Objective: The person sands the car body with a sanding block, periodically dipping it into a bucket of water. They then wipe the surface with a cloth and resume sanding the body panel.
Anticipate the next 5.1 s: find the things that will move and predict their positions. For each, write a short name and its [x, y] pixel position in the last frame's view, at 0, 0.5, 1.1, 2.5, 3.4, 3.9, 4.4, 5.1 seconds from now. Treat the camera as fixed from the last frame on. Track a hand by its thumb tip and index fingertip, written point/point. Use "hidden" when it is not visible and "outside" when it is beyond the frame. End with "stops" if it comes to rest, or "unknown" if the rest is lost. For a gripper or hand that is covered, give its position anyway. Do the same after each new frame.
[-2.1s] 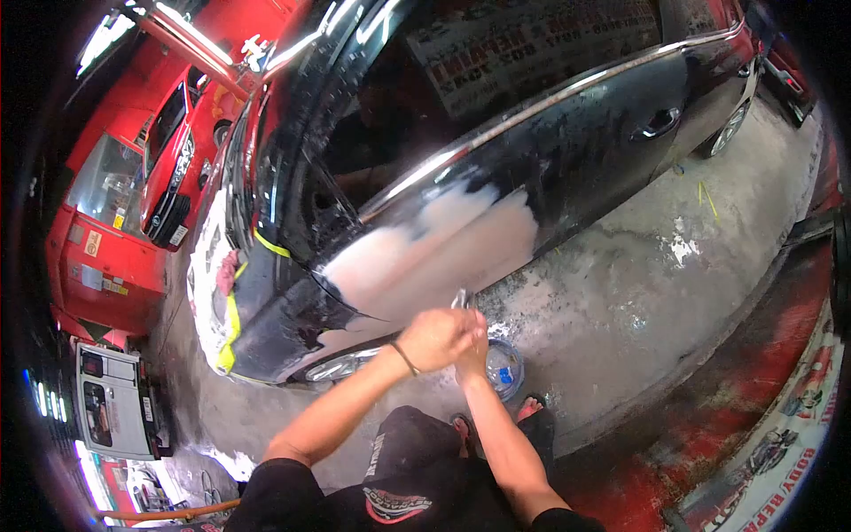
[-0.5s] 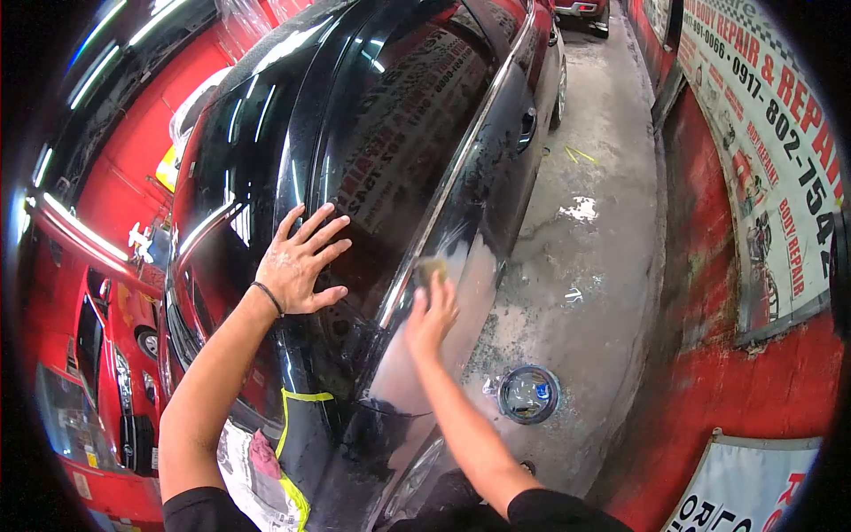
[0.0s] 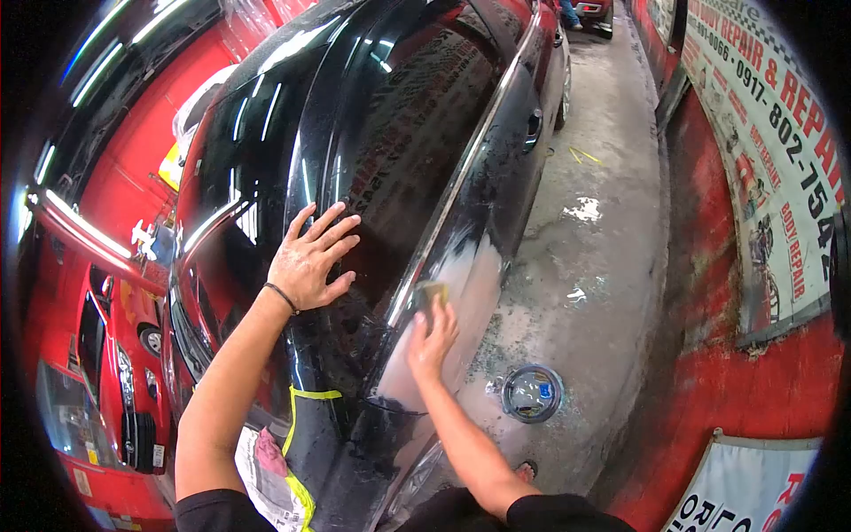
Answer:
sanding block wrapped in sandpaper: [431, 302] [418, 323] [412, 346] [385, 414] [407, 411] [431, 372] [450, 340] [420, 338]
left hand: [349, 275]/[354, 240] [345, 271]/[353, 244] [344, 271]/[351, 245] [348, 281]/[352, 255] [354, 288]/[356, 264] [355, 288]/[358, 264] [353, 281]/[355, 258] [348, 263]/[355, 242]
right hand: [429, 304]/[447, 287] [414, 328]/[432, 309] [403, 353]/[419, 335] [388, 424]/[398, 409] [404, 422]/[416, 409] [422, 386]/[434, 373] [440, 352]/[449, 341] [418, 345]/[431, 331]

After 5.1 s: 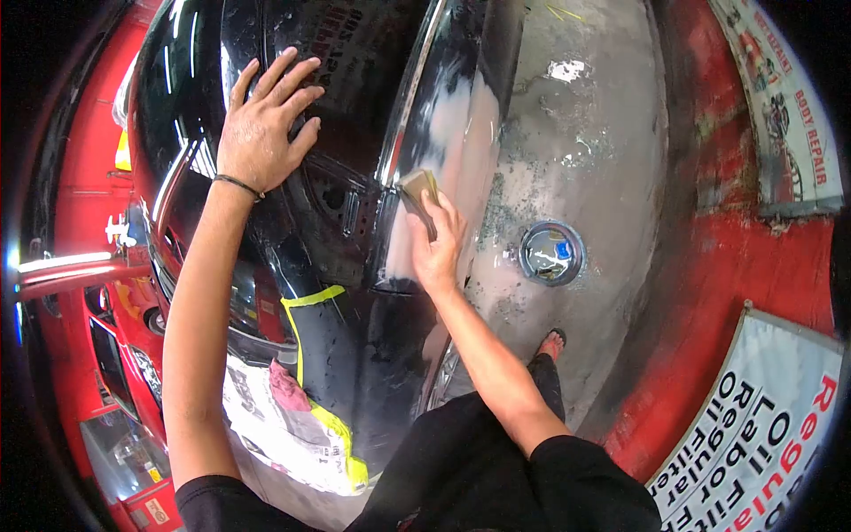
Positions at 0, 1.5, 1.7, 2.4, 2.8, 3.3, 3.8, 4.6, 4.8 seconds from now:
sanding block wrapped in sandpaper: [422, 197] [473, 68] [445, 113] [457, 133] [426, 229] [422, 257] [396, 283] [399, 248] [413, 216]
left hand: [308, 117]/[314, 90] [306, 117]/[312, 90] [306, 116]/[312, 90] [311, 114]/[320, 85] [312, 113]/[324, 86] [313, 115]/[321, 87] [307, 127]/[310, 99] [300, 129]/[300, 101] [301, 129]/[300, 102]
right hand: [420, 206]/[433, 186] [454, 71]/[471, 72] [427, 124]/[448, 114] [443, 146]/[457, 134] [418, 239]/[434, 215] [414, 265]/[430, 240] [391, 290]/[404, 264] [380, 254]/[401, 239] [391, 229]/[411, 214]

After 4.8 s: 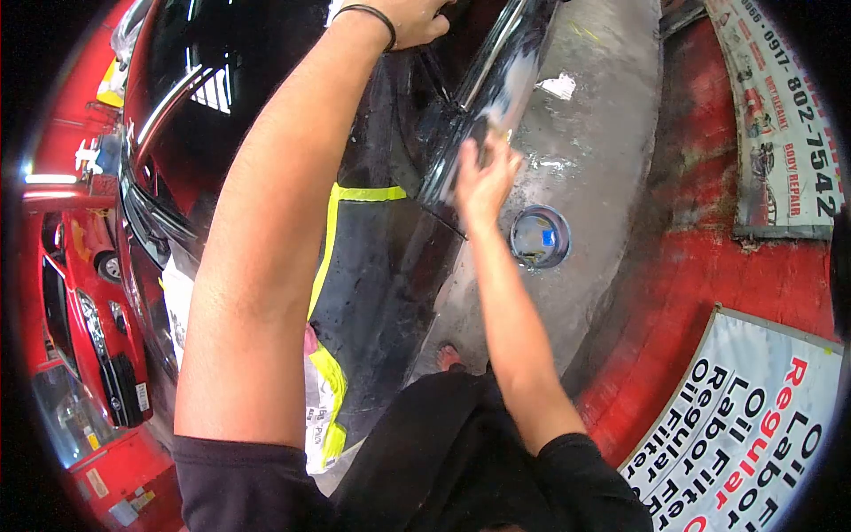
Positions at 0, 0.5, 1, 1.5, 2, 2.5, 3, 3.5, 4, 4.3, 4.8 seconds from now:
sanding block wrapped in sandpaper: [489, 144] [482, 141] [454, 195] [447, 211] [462, 189] [494, 137] [510, 112] [480, 143] [469, 179] [494, 155] [490, 145]
right hand: [465, 150]/[486, 142] [458, 152]/[478, 146] [439, 202]/[458, 177] [437, 222]/[451, 195] [449, 201]/[466, 175] [467, 135]/[490, 127] [487, 117]/[504, 116] [464, 145]/[484, 139] [449, 185]/[467, 171] [475, 169]/[489, 159] [472, 168]/[487, 150]

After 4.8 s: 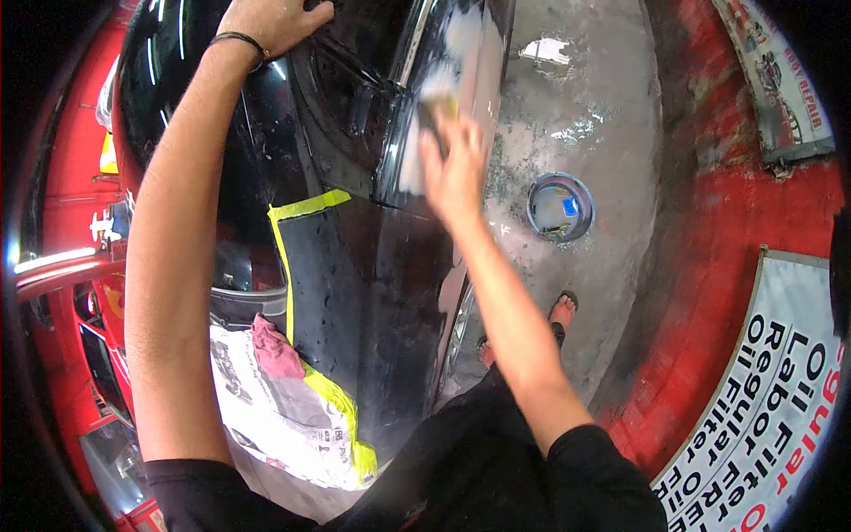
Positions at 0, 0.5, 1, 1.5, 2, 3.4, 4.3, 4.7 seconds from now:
sanding block wrapped in sandpaper: [439, 114] [440, 111] [445, 147] [446, 49] [519, 17] [716, 93] [698, 55] outside
left hand: [326, 6]/outside [328, 7]/outside [327, 2]/outside outside outside [642, 191]/[610, 190] unknown
right hand: [425, 146]/[438, 120] [434, 149]/[440, 123] [443, 176]/[448, 149] [446, 75]/[449, 50] [519, 23]/[521, 21] [719, 96]/[718, 96] [699, 56]/[699, 56] outside

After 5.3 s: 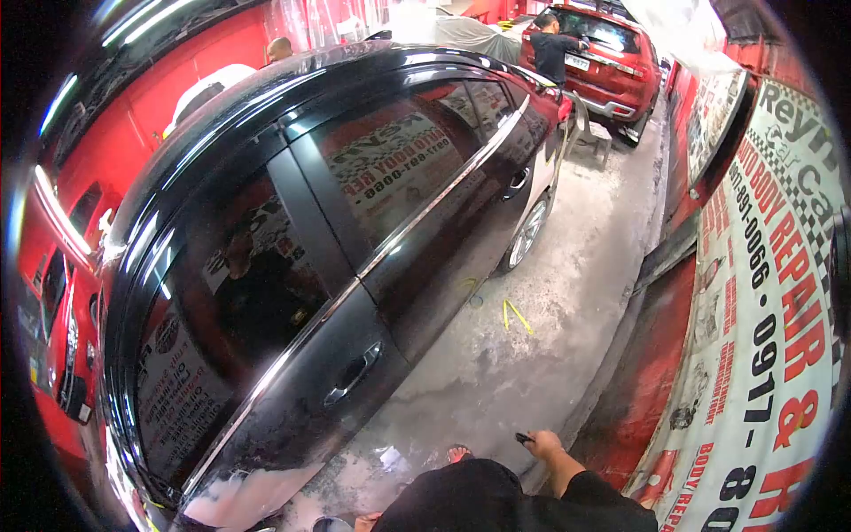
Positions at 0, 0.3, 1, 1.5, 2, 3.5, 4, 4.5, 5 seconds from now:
sanding block wrapped in sandpaper: [524, 439] [540, 450] [517, 447] [500, 429] [331, 504] outside outside [216, 511] [208, 513]
left hand: [367, 461]/[365, 448] [352, 486]/[354, 472] [331, 519]/[335, 505] outside/[308, 527] outside outside outside [215, 506]/[218, 516] [209, 506]/[209, 513]
right hand: [526, 446]/[529, 438] [541, 457]/[545, 450] [518, 452]/[521, 442] [500, 434]/[501, 426] [320, 499]/[329, 499] [368, 504]/[369, 496] [337, 527]/[337, 526] outside/[220, 520] [171, 517]/[169, 514]

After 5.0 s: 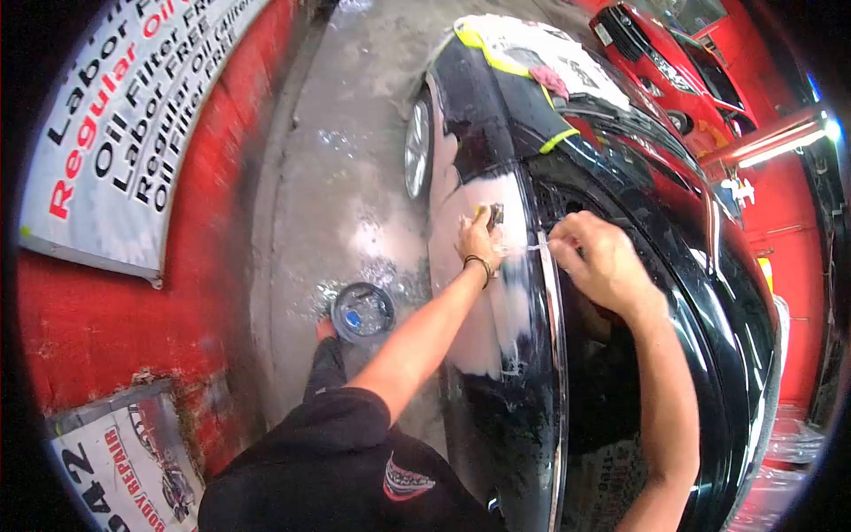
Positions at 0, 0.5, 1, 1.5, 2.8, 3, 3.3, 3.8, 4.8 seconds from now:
sanding block wrapped in sandpaper: [493, 217] [498, 204] [502, 214] [506, 206] [497, 199] [485, 198] [505, 195] [477, 197] [475, 216]
left hand: [502, 236]/[491, 216] [506, 220]/[498, 203] [509, 213]/[496, 196] [508, 196]/[494, 180] [502, 190]/[486, 180] [489, 190]/[475, 184] [505, 201]/[494, 184] [482, 198]/[472, 187] [478, 206]/[463, 196]
right hand: [560, 247]/[564, 242] [626, 236]/[625, 221] [626, 214]/[627, 200] [627, 214]/[628, 200] [627, 217]/[627, 200] [626, 217]/[626, 201] [623, 215]/[622, 199] stops

